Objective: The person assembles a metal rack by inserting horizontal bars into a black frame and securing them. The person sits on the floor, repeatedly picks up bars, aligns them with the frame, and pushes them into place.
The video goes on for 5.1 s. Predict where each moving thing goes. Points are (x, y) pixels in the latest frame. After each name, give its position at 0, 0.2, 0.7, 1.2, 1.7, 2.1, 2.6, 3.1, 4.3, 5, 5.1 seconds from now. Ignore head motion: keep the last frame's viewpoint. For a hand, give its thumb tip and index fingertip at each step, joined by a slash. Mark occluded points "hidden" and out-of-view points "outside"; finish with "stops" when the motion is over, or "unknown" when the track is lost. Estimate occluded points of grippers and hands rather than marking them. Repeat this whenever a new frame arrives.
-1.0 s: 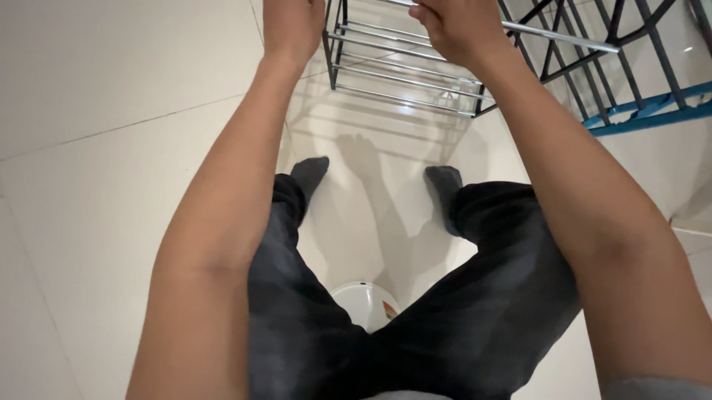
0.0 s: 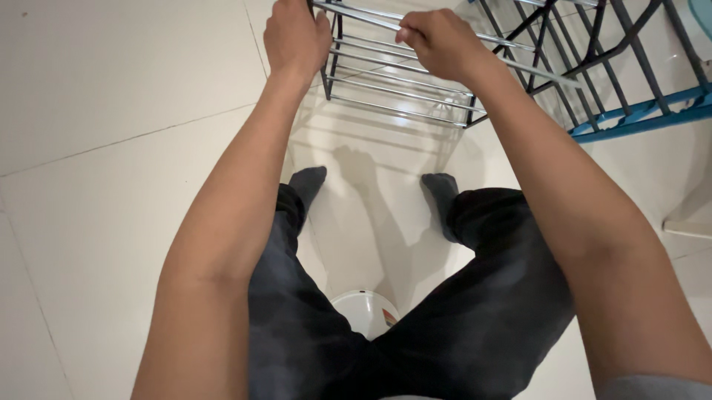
silver metal bar: (445, 42) (450, 34) (451, 34) (445, 35) (442, 33) (434, 46) (442, 60) (410, 62) (395, 68) (398, 51) (399, 51)
black-framed rack with silver bars: (409, 58) (413, 57) (415, 57) (412, 56) (415, 51) (418, 52) (435, 49) (414, 41) (401, 47) (406, 34) (408, 35)
left hand: (317, 16)/(307, 9) (314, 8)/(309, 7) (310, 14)/(306, 8) (311, 13)/(304, 8) (329, 22)/outside (321, 16)/outside (417, 37)/(432, 5) (489, 94)/(483, 83) (507, 96)/(495, 89) (505, 77)/(499, 70) (503, 76)/(497, 69)
right hand: (402, 31)/(405, 38) (405, 29)/(409, 25) (412, 29)/(420, 37) (404, 33)/(416, 25) (398, 26)/(413, 27) (406, 47)/(413, 36) (456, 77)/(470, 72) (498, 98)/(491, 84) (527, 82)/(525, 91) (530, 80)/(529, 89) (530, 81)/(531, 89)

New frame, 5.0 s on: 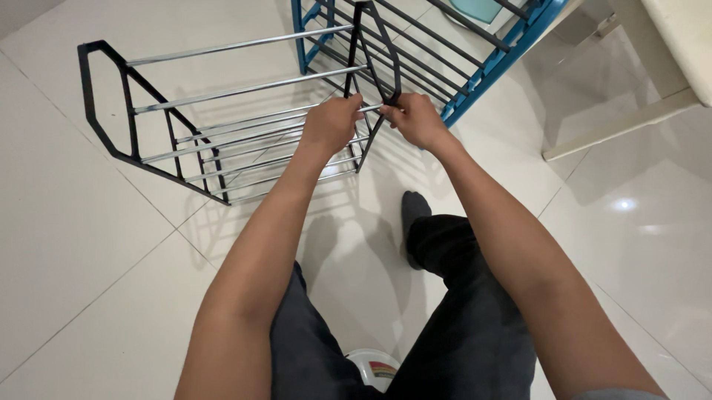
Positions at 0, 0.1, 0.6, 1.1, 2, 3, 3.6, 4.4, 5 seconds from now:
silver metal bar: (265, 132) (266, 132) (268, 133) (266, 133) (266, 133) (272, 134) (272, 138) (273, 109) (261, 113)
left hand: (362, 113)/(354, 110) (360, 113)/(353, 110) (356, 117)/(349, 117) (356, 116)/(350, 118) (357, 114)/(350, 117) (283, 138)/(282, 135) (285, 137)/(280, 138) (176, 152)/(151, 143) (146, 138)/(137, 146)
right hand: (382, 107)/(387, 112) (382, 108)/(388, 112) (384, 108)/(386, 109) (385, 106)/(387, 110) (390, 108)/(390, 112) (386, 111)/(395, 120) (385, 109)/(396, 121) (420, 77)/(428, 60) (534, 58)/(566, 41)

